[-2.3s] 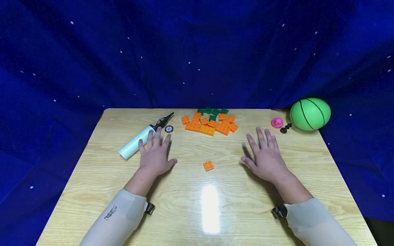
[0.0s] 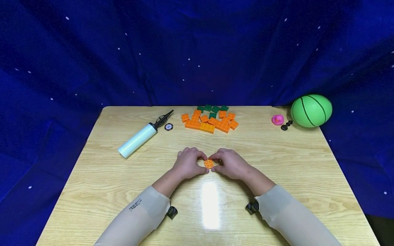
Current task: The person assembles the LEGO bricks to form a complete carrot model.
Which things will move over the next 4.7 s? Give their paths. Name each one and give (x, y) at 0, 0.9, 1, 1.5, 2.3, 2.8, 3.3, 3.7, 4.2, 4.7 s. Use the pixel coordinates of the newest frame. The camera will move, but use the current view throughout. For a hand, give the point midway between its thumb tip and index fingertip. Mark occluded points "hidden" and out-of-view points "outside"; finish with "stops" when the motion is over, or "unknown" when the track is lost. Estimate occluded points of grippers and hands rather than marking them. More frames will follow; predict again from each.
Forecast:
right hand: (212, 162) (217, 159) (218, 159) (218, 159) (222, 147) (223, 134) (225, 128) (225, 128) (227, 129) (230, 132)

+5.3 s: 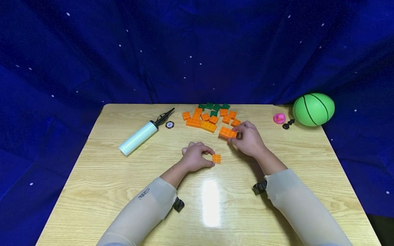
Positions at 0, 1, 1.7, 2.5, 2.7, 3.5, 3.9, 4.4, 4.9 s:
long orange brick: (228, 133) (220, 153) (217, 156) stops
right hand: (232, 135) (224, 152) (222, 156) (221, 156) (221, 156) (220, 154) (220, 147) (219, 142) (217, 136)

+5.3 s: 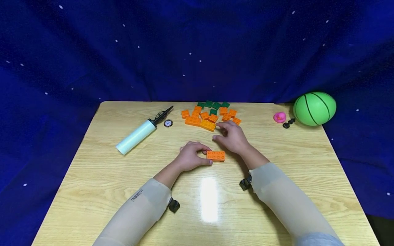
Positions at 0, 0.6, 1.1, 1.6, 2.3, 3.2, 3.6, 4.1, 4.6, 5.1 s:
long yellow-orange brick: (208, 126) (208, 126) (208, 125) (212, 128) (216, 132) (219, 141) (221, 145) (222, 151) (224, 154) (223, 154)
right hand: (216, 130) (214, 127) (213, 127) (217, 129) (221, 132) (224, 140) (226, 144) (227, 149) (227, 153) (226, 154)

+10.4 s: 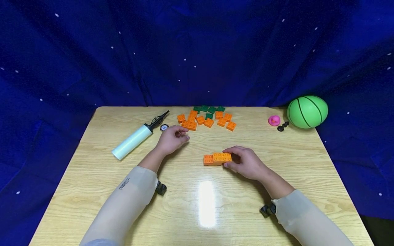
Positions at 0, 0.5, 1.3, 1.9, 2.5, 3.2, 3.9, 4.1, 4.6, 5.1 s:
long orange brick: (189, 126) (189, 126) (188, 129) (188, 134) (192, 141) (195, 148) (200, 155) stops
left hand: (192, 134) (190, 128) (188, 132) (190, 136) (196, 140) (199, 147) (204, 154) (205, 156) stops

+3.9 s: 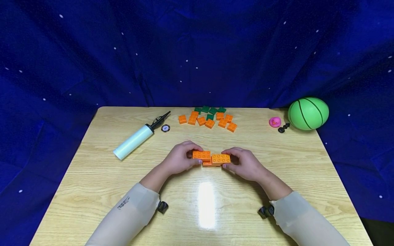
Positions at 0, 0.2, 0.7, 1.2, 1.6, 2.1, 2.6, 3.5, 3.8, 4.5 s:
right hand: (224, 158) (223, 158) (223, 158) (222, 159) (222, 159) (221, 159) (222, 158) (223, 146) (225, 142) (228, 134)

